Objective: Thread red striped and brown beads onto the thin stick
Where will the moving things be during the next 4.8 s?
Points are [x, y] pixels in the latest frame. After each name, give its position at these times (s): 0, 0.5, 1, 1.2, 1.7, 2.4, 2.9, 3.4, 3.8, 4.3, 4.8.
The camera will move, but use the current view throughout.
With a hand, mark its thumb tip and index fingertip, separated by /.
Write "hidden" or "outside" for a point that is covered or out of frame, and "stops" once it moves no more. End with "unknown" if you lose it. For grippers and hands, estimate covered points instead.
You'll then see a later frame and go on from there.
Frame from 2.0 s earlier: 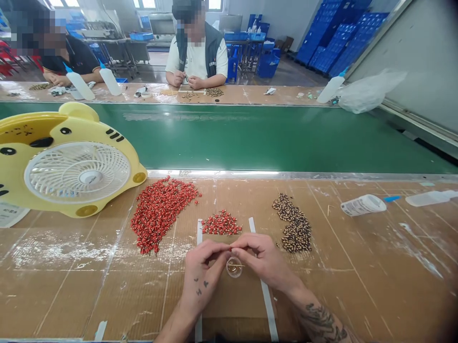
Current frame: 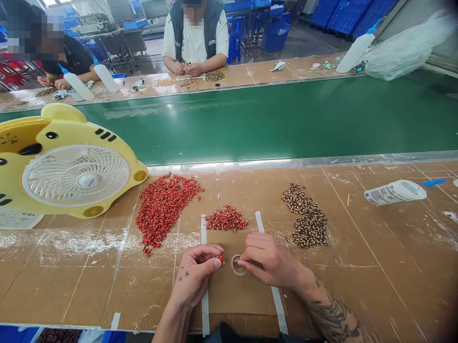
thin wooden stick: [238, 264] [242, 257] [236, 256] [236, 256] [236, 255] [238, 266] [238, 254] [240, 255] [238, 262] stops
red striped bead: [221, 258] [226, 260] [225, 257] [227, 258] [226, 256] [224, 254] [225, 255] [225, 257] [223, 256] [223, 254] [235, 292]
left hand: [224, 263]/[220, 258] [226, 261]/[224, 258] [226, 258]/[225, 256] [228, 260]/[225, 257] [228, 256]/[225, 255] [223, 255]/[220, 252] [225, 256]/[222, 252] [225, 256]/[223, 254] [224, 256]/[220, 251] [224, 256]/[220, 251] [235, 296]/[233, 289]
right hand: [241, 258]/[247, 265] [251, 254]/[253, 262] [246, 255]/[248, 263] [246, 255]/[247, 261] [245, 253]/[247, 261] [242, 263]/[250, 272] [249, 253]/[250, 260] [250, 251]/[255, 260] [275, 242]/[272, 244] [289, 237]/[287, 245] [258, 296]/[245, 296]

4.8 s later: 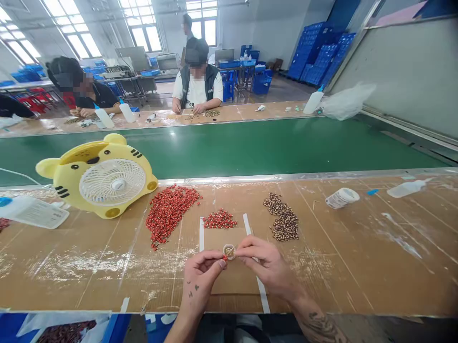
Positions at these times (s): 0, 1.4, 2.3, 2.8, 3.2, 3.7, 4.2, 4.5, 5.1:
left hand: [225, 260]/[224, 258] [232, 264]/[234, 265] [198, 224]/[200, 225] [162, 249]/[163, 249] [166, 248]/[167, 246] [218, 252]/[215, 249] [220, 256]/[218, 259] [222, 257]/[221, 255] [223, 256]/[223, 253]
right hand: [239, 256]/[232, 258] [236, 262]/[236, 265] [253, 235]/[251, 239] [238, 250]/[235, 248] [233, 244]/[232, 246] [232, 244]/[231, 250] [233, 249]/[234, 256] [234, 250]/[233, 256] [238, 245]/[238, 253]

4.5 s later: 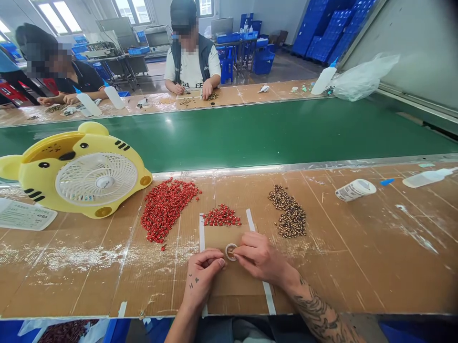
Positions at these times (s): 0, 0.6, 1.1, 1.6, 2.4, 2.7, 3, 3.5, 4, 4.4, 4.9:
red striped bead: [225, 259] [225, 258] [225, 259] [225, 257] [225, 257] [225, 257] [225, 257] [223, 258] [227, 268] [225, 267] [228, 271]
brown bead: hidden hidden hidden hidden hidden hidden hidden [243, 252] [229, 265] [227, 265] [229, 269]
left hand: [224, 261]/[223, 258] [226, 260]/[224, 255] [225, 259]/[226, 255] [225, 258]/[226, 254] [224, 258]/[225, 254] [224, 258]/[225, 254] [225, 258]/[225, 254] [223, 258]/[222, 256] [227, 271]/[229, 269] [224, 269]/[227, 270] [227, 272]/[228, 273]
right hand: [237, 252]/[236, 258] [242, 248]/[242, 256] [240, 251]/[239, 258] [247, 246]/[248, 256] [276, 222]/[274, 227] [284, 221]/[278, 222] [276, 221]/[276, 230] [244, 253]/[241, 254] [230, 268]/[229, 269] [229, 267]/[225, 268] [231, 272]/[229, 274]

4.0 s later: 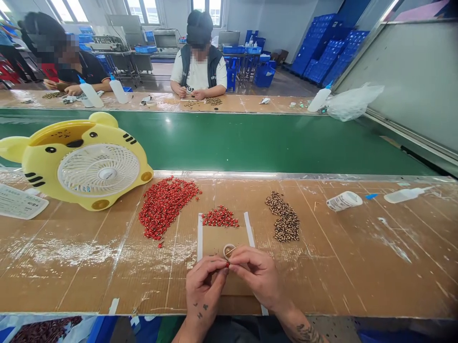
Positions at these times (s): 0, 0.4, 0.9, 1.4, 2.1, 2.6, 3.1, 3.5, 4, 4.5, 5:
red striped bead: [227, 266] [225, 265] [228, 269] [230, 271] [242, 222] [240, 222] hidden hidden hidden hidden hidden
brown bead: [229, 263] [227, 263] [230, 267] [232, 270] [244, 222] hidden hidden hidden hidden hidden hidden
red striped bead: [161, 245] [161, 245] [161, 245] [161, 245] hidden hidden [200, 257] [217, 256] [220, 258] [216, 259] [216, 260]
left hand: [226, 269]/[229, 266] [223, 267]/[226, 267] [227, 270]/[228, 270] [227, 274]/[234, 274] [164, 245]/[164, 240] [171, 253]/[177, 250] [200, 258]/[203, 255] [218, 259]/[217, 255] [220, 262]/[219, 258] [218, 265]/[212, 255] [220, 265]/[215, 259]
right hand: [230, 266]/[228, 267] [230, 265]/[225, 266] [232, 269]/[229, 271] [232, 272]/[229, 275] [248, 222]/[244, 225] [251, 222]/[246, 223] [235, 248]/[233, 247] [233, 246]/[234, 252] [234, 248]/[236, 257] stops

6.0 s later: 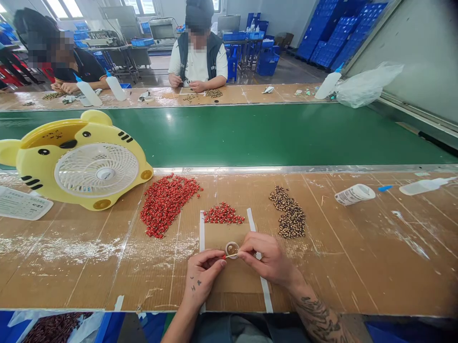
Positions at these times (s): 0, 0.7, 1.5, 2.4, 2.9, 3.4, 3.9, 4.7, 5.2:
red striped bead: [224, 256] [224, 257] [223, 257] [230, 263] [229, 265] [229, 268] [248, 217] [243, 218] hidden
brown bead: hidden hidden hidden [232, 261] [231, 263] [230, 266] [249, 217] hidden hidden
left hand: [224, 261]/[225, 256] [224, 260]/[223, 255] [226, 259]/[225, 255] [227, 264]/[232, 264] [227, 267]/[232, 268] [226, 270]/[233, 271] [180, 247]/[181, 240] [167, 240]/[170, 237] [170, 240]/[170, 246]
right hand: [240, 252]/[242, 259] [244, 244]/[248, 248] [283, 231]/[281, 237] [234, 262]/[233, 269] [232, 266]/[228, 269] [230, 265]/[228, 273] [252, 217]/[247, 220] [245, 238]/[241, 242] [239, 250]/[239, 251]

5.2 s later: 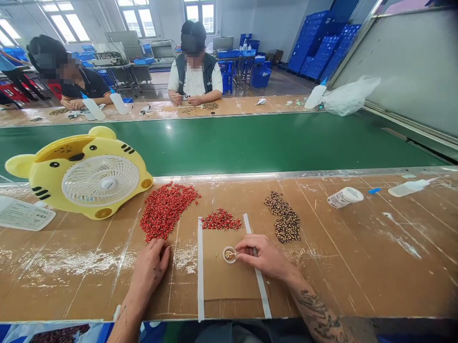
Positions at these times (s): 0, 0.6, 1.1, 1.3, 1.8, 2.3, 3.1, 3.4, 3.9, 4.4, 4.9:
red striped bead: hidden [211, 255] [214, 258] [215, 258] [215, 259] [215, 258] [215, 259] [215, 257] [223, 266] [224, 268] [225, 271]
left hand: [168, 247]/[169, 253] [212, 257]/[208, 251] [215, 259]/[212, 256] [215, 260]/[213, 257] [215, 260]/[214, 256] [216, 259]/[213, 256] [215, 260]/[213, 256] [215, 259]/[213, 257] [223, 268]/[224, 269] [222, 268]/[226, 270] [223, 275]/[228, 276]
right hand: [235, 254]/[235, 255] [230, 251]/[232, 257] [232, 250]/[235, 258] [233, 251]/[237, 259] [229, 250]/[231, 258] [235, 244]/[238, 253] [278, 231]/[276, 237] [271, 230]/[270, 234] [230, 266]/[229, 270] [228, 269]/[224, 273] [225, 271]/[224, 274]

